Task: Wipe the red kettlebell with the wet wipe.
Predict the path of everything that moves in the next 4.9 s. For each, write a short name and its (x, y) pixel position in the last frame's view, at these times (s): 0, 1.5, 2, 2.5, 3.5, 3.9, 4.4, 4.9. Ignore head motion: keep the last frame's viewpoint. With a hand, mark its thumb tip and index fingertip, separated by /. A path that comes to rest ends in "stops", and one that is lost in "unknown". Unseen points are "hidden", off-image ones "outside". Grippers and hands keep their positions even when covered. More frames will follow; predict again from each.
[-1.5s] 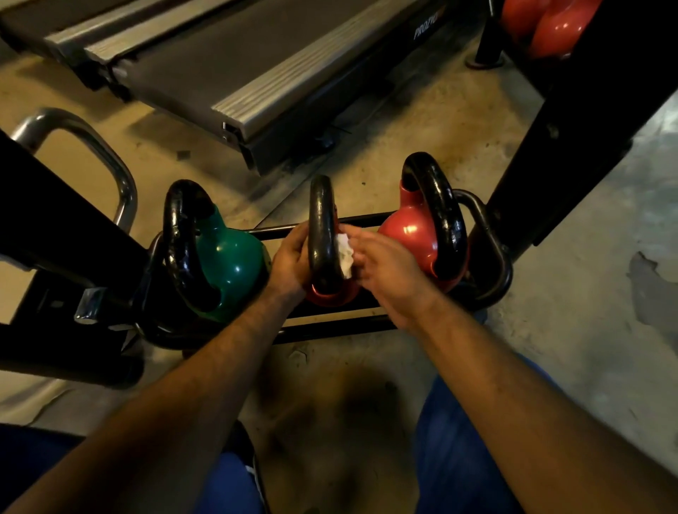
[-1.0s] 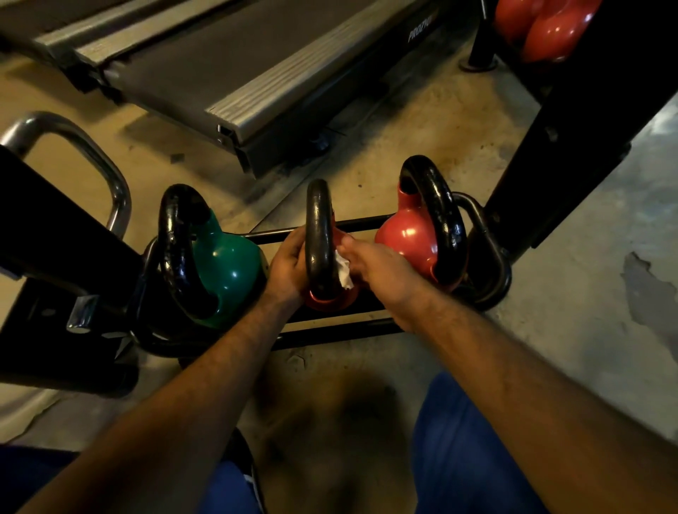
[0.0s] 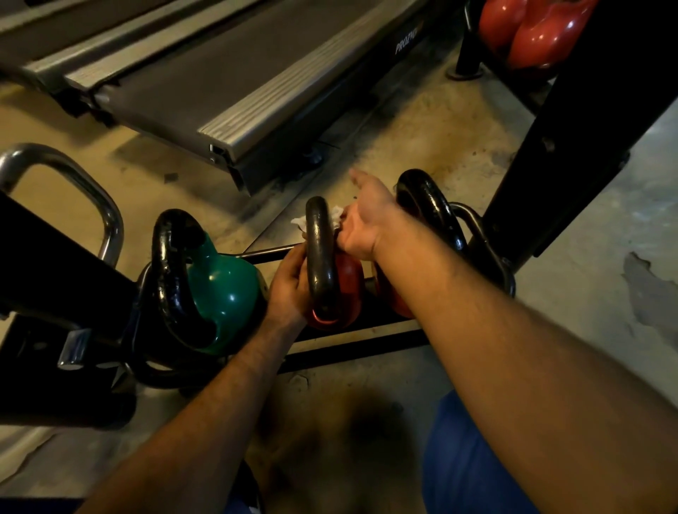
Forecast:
white wet wipe: (331, 219) (336, 221) (341, 298) (338, 230) (338, 224) (337, 221) (362, 289) (394, 239)
left hand: (321, 261)/(325, 244) (318, 262)/(325, 243) (321, 262)/(326, 252) (316, 261)/(323, 255) (319, 260)/(321, 248) (318, 251)/(328, 252) (317, 255)/(328, 258) (299, 245)/(293, 229)
right hand: (344, 172)/(325, 215) (365, 166)/(337, 206) (347, 265)/(323, 293) (362, 176)/(318, 222) (327, 229)/(326, 228) (332, 227)/(319, 221) (355, 256)/(343, 268) (392, 239)/(380, 227)

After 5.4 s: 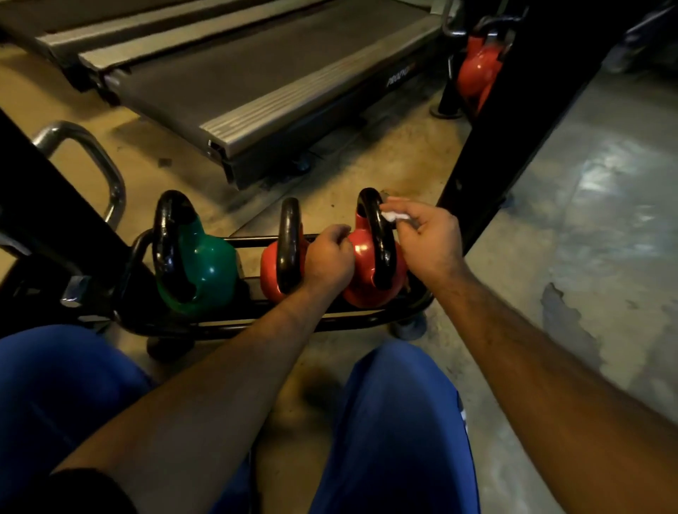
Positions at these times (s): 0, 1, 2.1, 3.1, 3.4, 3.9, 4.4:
white wet wipe: (394, 216) (366, 211) (380, 259) (359, 206) hidden hidden hidden
left hand: (346, 238)/(348, 224) (361, 236)/(364, 232) (362, 237)/(362, 232) stops
right hand: (400, 221)/(382, 206) (364, 236)/(356, 227) (389, 291)/(373, 271) (345, 212)/(350, 206) (344, 198)/(350, 204) (334, 211)/(360, 215) (347, 208)/(352, 217)

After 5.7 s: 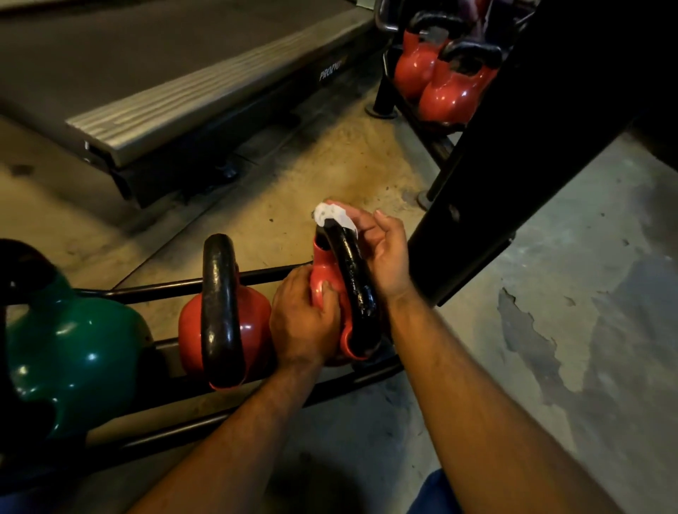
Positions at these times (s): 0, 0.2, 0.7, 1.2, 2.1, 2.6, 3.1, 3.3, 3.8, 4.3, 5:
white wet wipe: (334, 215) (333, 213) (328, 213) (327, 211) (330, 232) (335, 258) (351, 313) (350, 317) (359, 309) (357, 278) (234, 290)
left hand: (325, 280)/(324, 274) (325, 279)/(323, 273) (326, 277)/(326, 269) (327, 277)/(329, 268) (328, 278)/(339, 274) (327, 277)/(327, 272) (323, 279)/(331, 279) (323, 278)/(336, 282) (321, 275)/(327, 278) (318, 274)/(327, 277) (317, 277)/(319, 275)
right hand: (372, 214)/(331, 212) (372, 213)/(336, 215) (370, 212)/(338, 214) (352, 215)/(328, 228) (355, 241)/(352, 215) (373, 288)/(356, 254) (387, 342)/(369, 312) (380, 357)/(367, 321) (403, 323)/(366, 313) (443, 260)/(356, 275) (372, 164)/(342, 193)

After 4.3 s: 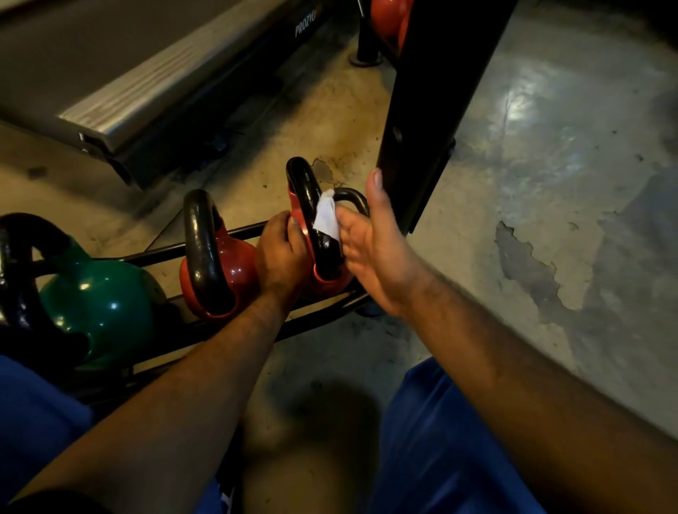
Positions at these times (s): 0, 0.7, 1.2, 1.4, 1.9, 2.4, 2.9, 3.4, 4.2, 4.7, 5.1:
white wet wipe: (326, 215) (217, 238) (247, 266) (247, 266) (247, 266) (247, 266) (247, 266) (265, 364) (289, 377) (383, 306) (356, 235)
left hand: (292, 217)/(303, 220) (291, 220)/(296, 220) (293, 215)/(302, 219) (294, 217)/(305, 215) (287, 197)/(290, 186) (266, 266)/(273, 246) (259, 378)/(252, 364) (254, 375)/(241, 358) (264, 371)/(255, 354) (330, 323)/(328, 324) (281, 251)/(280, 239)
right hand: (373, 173)/(317, 208) (301, 95)/(293, 134) (293, 167)/(284, 152) (297, 172)/(290, 155) (316, 174)/(308, 158) (281, 276)/(275, 268) (311, 373)/(312, 377) (272, 361)/(283, 361) (297, 369)/(304, 363) (391, 308)/(387, 304) (348, 237)/(337, 236)

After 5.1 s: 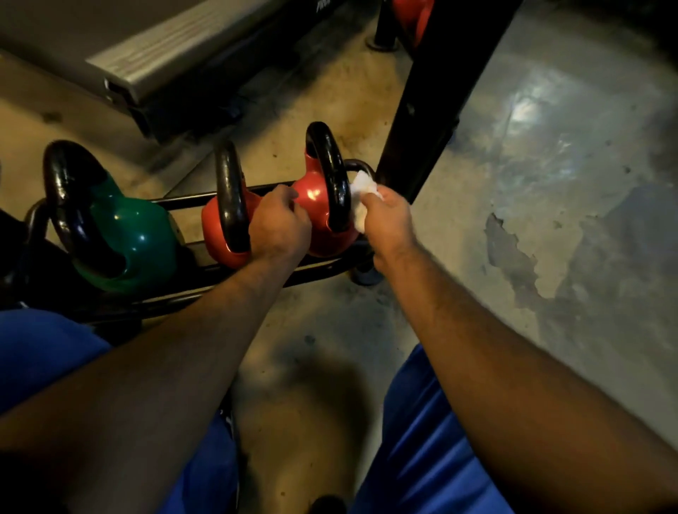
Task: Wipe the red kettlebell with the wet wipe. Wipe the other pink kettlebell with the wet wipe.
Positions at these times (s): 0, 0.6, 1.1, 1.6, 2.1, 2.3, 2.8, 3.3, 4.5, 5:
white wet wipe: (363, 199) (336, 191) (325, 155) (324, 146) (330, 197) (322, 210) (335, 201) (329, 208) hidden hidden
left hand: (299, 203)/(298, 194) (313, 189)/(313, 180) (310, 182)/(306, 176) (310, 185)/(306, 175) (345, 202)/(318, 188) (346, 223)/(312, 179) (339, 195)/(316, 175) (338, 193)/(313, 178) unknown
right hand: (359, 197)/(349, 194) (363, 110)/(315, 170) (337, 66)/(319, 143) (326, 80)/(320, 136) (350, 147)/(316, 164) (346, 187)/(331, 180) (345, 155)/(327, 174) (342, 223)/(338, 176) unknown

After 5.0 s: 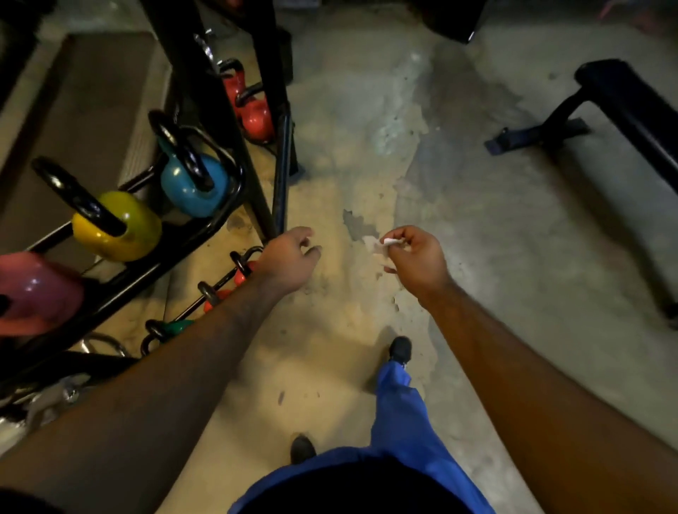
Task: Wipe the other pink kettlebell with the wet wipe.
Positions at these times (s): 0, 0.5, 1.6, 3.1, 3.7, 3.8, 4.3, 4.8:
white wet wipe: (381, 246) (439, 125) outside outside outside outside outside outside
left hand: (319, 245)/(312, 229) (391, 126)/(381, 116) outside outside outside outside outside outside
right hand: (387, 245)/(383, 242) (437, 129)/(433, 118) outside outside outside outside outside outside

